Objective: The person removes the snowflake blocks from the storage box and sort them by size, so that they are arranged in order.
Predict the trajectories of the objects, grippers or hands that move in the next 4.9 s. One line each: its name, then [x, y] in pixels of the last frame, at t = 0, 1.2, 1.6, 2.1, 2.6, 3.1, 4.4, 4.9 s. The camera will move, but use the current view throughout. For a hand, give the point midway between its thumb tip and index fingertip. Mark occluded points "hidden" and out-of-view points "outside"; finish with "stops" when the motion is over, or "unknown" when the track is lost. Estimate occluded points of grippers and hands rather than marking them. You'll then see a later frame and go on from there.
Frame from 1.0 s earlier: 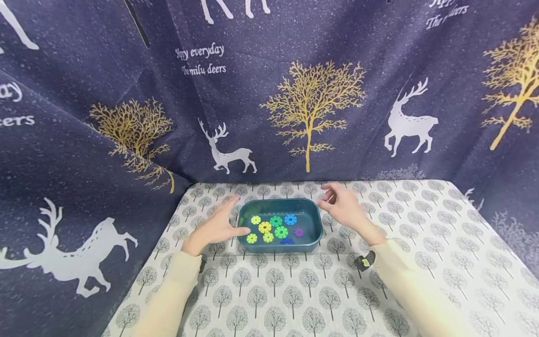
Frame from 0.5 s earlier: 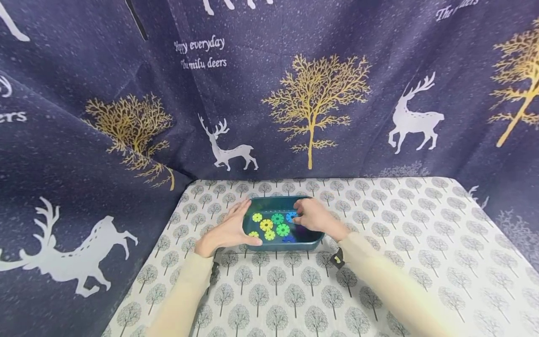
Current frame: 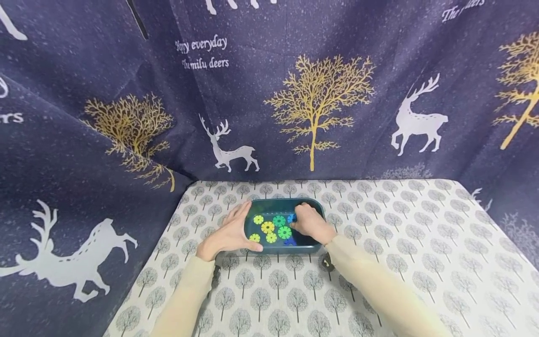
light blue snowflake block: [291, 219] [292, 220] [295, 217] [308, 211] [336, 211] [335, 224] [332, 227] [332, 227]
right hand: [292, 226] [290, 223] [291, 219] [304, 213] [331, 213] [332, 227] [323, 209] [294, 220]

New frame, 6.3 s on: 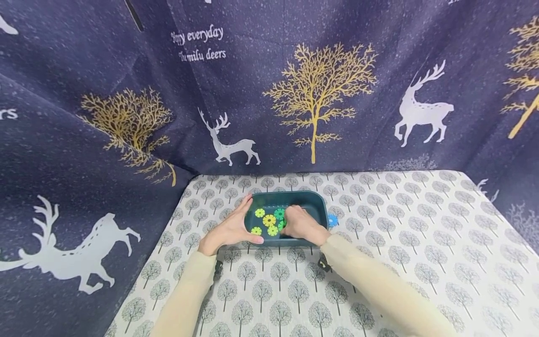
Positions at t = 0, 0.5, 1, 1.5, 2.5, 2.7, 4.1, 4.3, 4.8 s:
light green snowflake block: [282, 226] [282, 224] [284, 225] [285, 224] [302, 217] [309, 215] [348, 218] stops
right hand: [284, 232] [279, 227] [280, 229] [282, 226] [298, 219] [304, 217] [344, 221] stops

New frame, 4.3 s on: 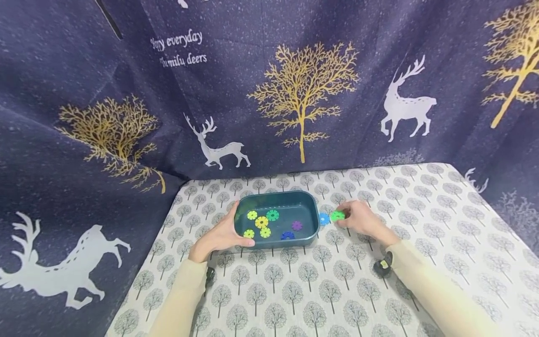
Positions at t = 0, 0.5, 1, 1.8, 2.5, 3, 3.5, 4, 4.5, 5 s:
right hand: [336, 220] [336, 220] [336, 221] [326, 204] [294, 222] [289, 232] [288, 235] [285, 237] [286, 237] [282, 229]

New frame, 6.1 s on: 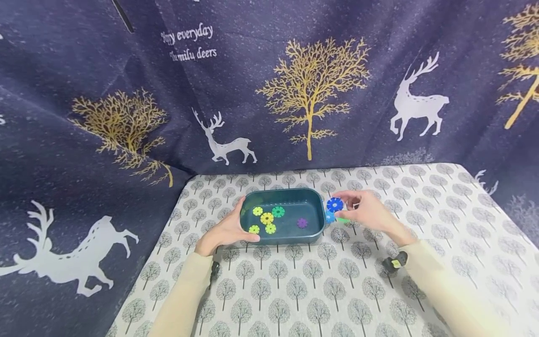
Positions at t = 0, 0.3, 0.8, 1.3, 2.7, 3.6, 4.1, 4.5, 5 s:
dark blue snowflake block: [335, 204] [354, 205] [359, 213] stops
right hand: [334, 208] [353, 207] [358, 215] [357, 217] [344, 198] [286, 206] [277, 212] [276, 213] [278, 217]

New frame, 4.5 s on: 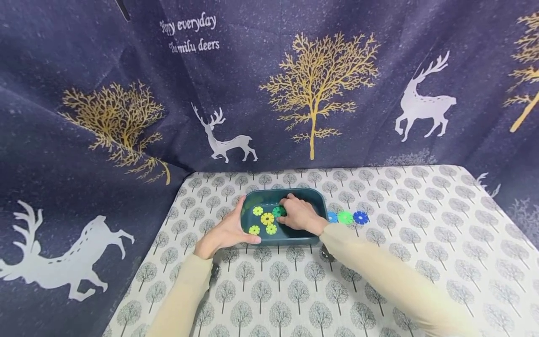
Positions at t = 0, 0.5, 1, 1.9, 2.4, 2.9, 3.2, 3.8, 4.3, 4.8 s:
dark green snowflake block: [279, 212] [279, 212] [278, 214] [281, 214] [281, 213] [284, 213] [285, 214] [289, 214] [290, 209] [299, 208]
right hand: [277, 214] [279, 218] [279, 220] [279, 218] [277, 215] [279, 214] [280, 216] [284, 216] [285, 211] [294, 210]

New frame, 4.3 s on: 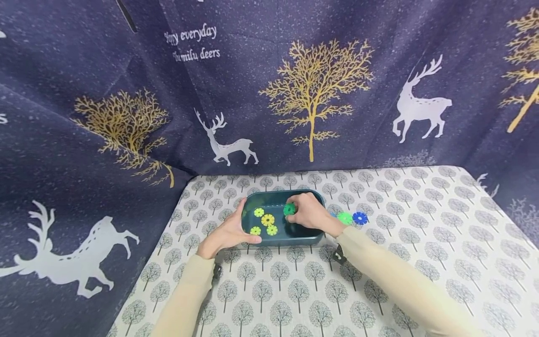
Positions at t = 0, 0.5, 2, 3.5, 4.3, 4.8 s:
dark green snowflake block: [290, 210] [298, 208] [368, 209] [375, 215] stops
right hand: [285, 212] [294, 210] [363, 210] [371, 215] [315, 205] [279, 211]

